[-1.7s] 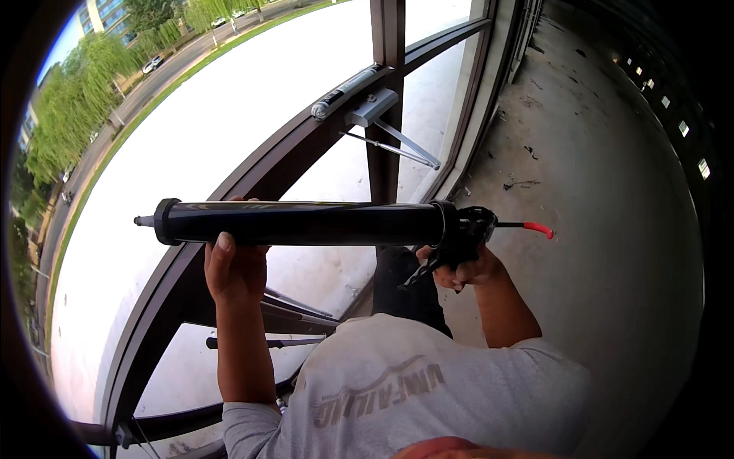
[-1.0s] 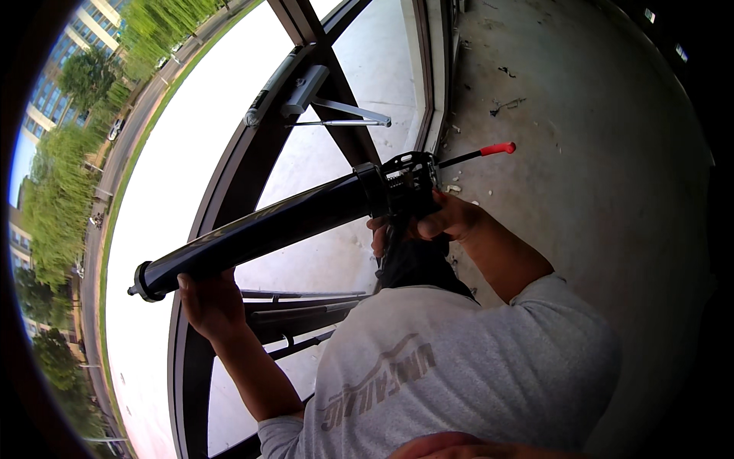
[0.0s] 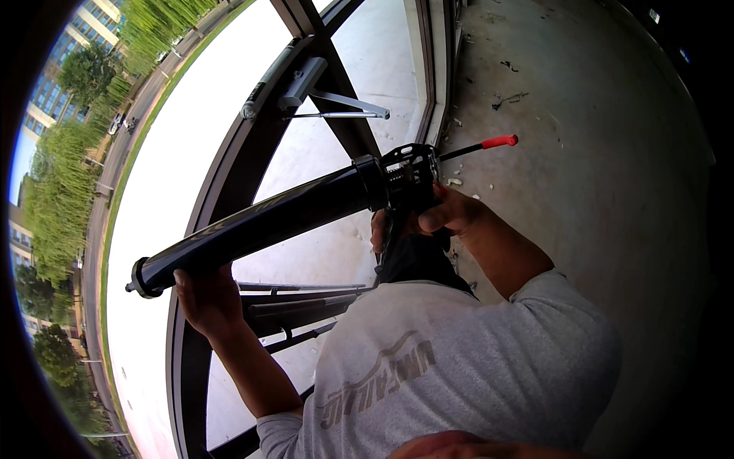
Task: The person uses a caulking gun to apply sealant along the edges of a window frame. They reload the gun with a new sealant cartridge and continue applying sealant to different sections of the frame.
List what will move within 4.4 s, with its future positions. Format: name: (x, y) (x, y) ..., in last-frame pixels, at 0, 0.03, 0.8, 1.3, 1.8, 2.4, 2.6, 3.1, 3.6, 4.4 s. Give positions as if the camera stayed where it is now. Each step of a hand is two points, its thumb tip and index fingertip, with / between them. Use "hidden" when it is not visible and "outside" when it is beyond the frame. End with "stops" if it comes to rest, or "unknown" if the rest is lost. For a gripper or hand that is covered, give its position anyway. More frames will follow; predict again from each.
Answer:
black caulking gun: (307, 209) (307, 209) (272, 207) (275, 206) (252, 58) hidden hidden hidden hidden hidden
left hand: (174, 277)/(184, 241) (174, 276)/(184, 241) (222, 250)/(224, 219) (205, 249)/(218, 214) (120, 147)/(172, 108) (121, 181)/(96, 171) (120, 181)/(99, 169) (120, 185)/(100, 172) stops
right hand: (427, 227)/(380, 217) (427, 227)/(380, 217) (457, 208)/(414, 203) (460, 219)/(420, 202) (520, 210)/(469, 158) unknown

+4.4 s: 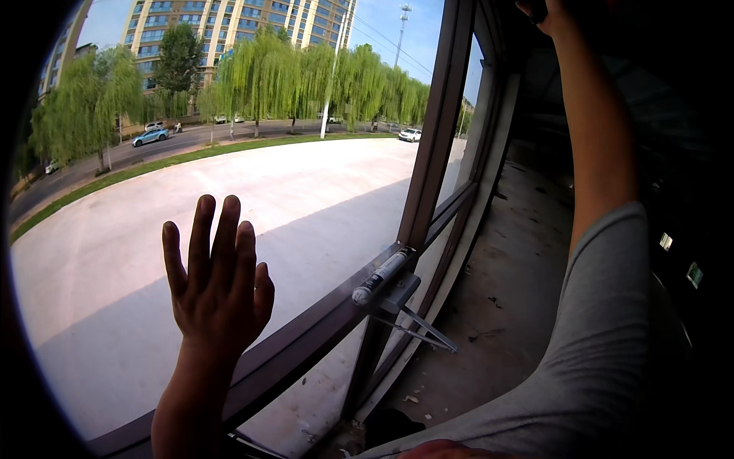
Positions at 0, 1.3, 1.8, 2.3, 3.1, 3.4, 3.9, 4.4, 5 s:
black caulking gun: (534, 7) (550, 67) (534, 120) (527, 150) (489, 270) (481, 288) (484, 290) (496, 275) (474, 304)
right hand: outside (560, 109)/(562, 124) (544, 183)/(545, 198) (541, 218)/(533, 216) (501, 335)/(501, 339) (498, 349)/(500, 350) (506, 342)/(507, 344) (544, 303)/(523, 306) (520, 334)/(518, 315)

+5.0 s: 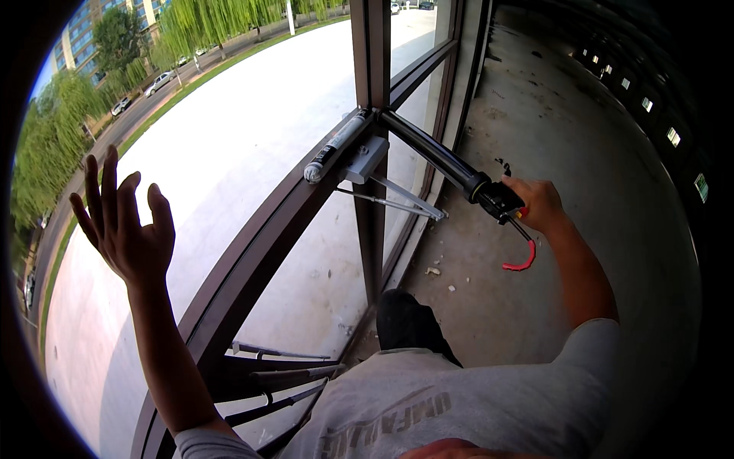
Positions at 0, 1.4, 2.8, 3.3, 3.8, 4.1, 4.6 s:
black caulking gun: (450, 164) (472, 89) (456, 165) (516, 199) (503, 321) (481, 330) (457, 304)
left hand: (142, 183)/(135, 178) (147, 178)/(140, 176) (150, 180)/(144, 178) (161, 209)/(155, 203) (224, 336)/(204, 318) stops
right hand: (510, 200)/(505, 177) (532, 97)/(533, 109) (532, 182)/(509, 161) (551, 211)/(548, 201) (522, 301)/(516, 310) (485, 316)/(488, 319) (462, 315)/(469, 315)

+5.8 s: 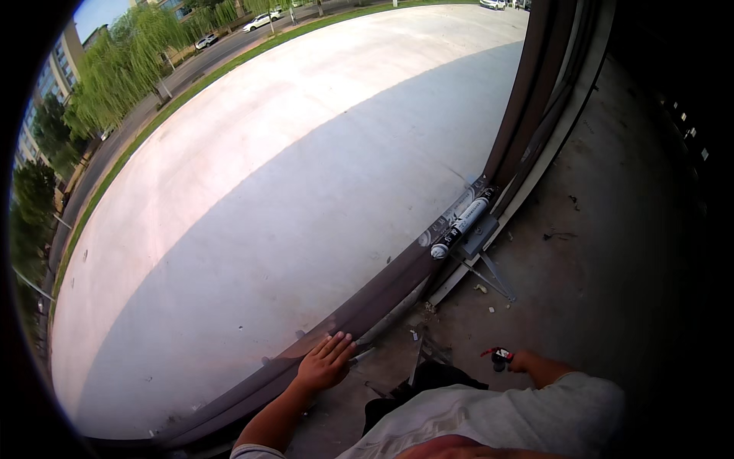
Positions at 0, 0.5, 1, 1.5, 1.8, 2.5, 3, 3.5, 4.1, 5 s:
black caulking gun: (499, 358) (471, 359) (369, 379) (434, 318) (505, 268) hidden hidden hidden hidden hidden
left hand: (346, 362)/(353, 344) (367, 372)/(361, 354) (317, 447)/(294, 416) outside/(401, 431) unknown
right hand: (508, 373)/(514, 367) (488, 373)/(492, 362) (492, 351)/(487, 344) (539, 305)/(516, 324) (570, 319)/(554, 317) (671, 249)/(667, 185) (664, 150)/(648, 102) (644, 71)/(626, 40) (622, 32)/(613, 13) (629, 33)/(614, 14)

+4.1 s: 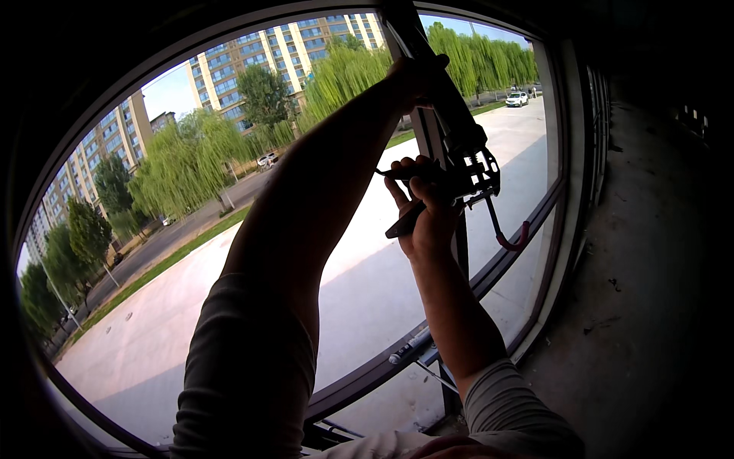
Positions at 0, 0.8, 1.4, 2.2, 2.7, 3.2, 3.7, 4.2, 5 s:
black caulking gun: (447, 101) (438, 94) (364, 65) (322, 45) (308, 85) (283, 114) (284, 109) (269, 121) (330, 343)
left hand: (447, 59)/(439, 78) (435, 57)/(432, 71) (367, 21)/(342, 40) (325, 1)/(307, 18) (299, 16)/(288, 31) (267, 44)/(258, 56) (260, 43)/(259, 54) (194, 59)/(230, 50) (263, 384)/(277, 360)
right hand: (412, 182)/(419, 159) (411, 180)/(410, 165) (335, 202)/(339, 191) (307, 201)/(313, 207) (329, 247)/(316, 250) (304, 259)/(300, 238) (338, 253)/(312, 229) (340, 210)/(325, 130) (410, 289)/(406, 325)

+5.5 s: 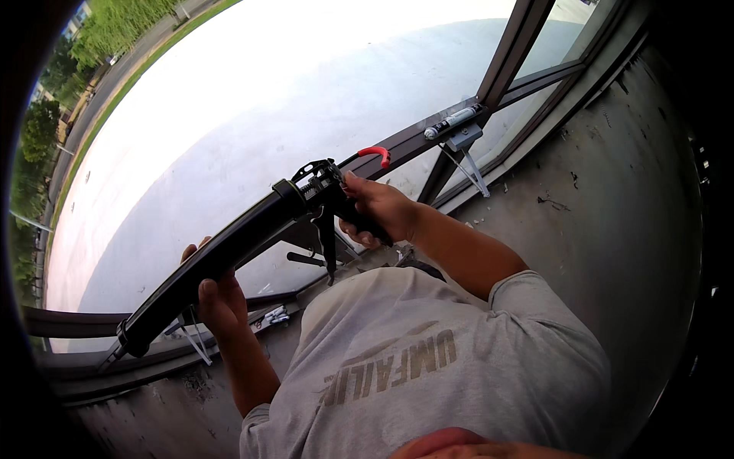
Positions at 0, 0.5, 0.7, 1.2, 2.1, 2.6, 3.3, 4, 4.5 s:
black caulking gun: (247, 235) (304, 225) (292, 223) (255, 279) (272, 349) (271, 346) (203, 395) (153, 373) (147, 372)
left hand: (205, 284)/(194, 242) (272, 262)/(276, 221) (296, 249)/(303, 222) (298, 266)/(309, 256) (319, 446)/(291, 414) (322, 424)/(298, 405) (245, 434)/(239, 428) (180, 393)/(173, 390) (165, 392)/(165, 391)
right hand: (350, 168)/(327, 207) (411, 214)/(391, 213) (412, 220)/(398, 211) (308, 271)/(311, 269) (271, 243)/(274, 260) (258, 259)/(265, 269) (278, 284)/(287, 291) (410, 231)/(415, 233) (408, 237)/(413, 239)

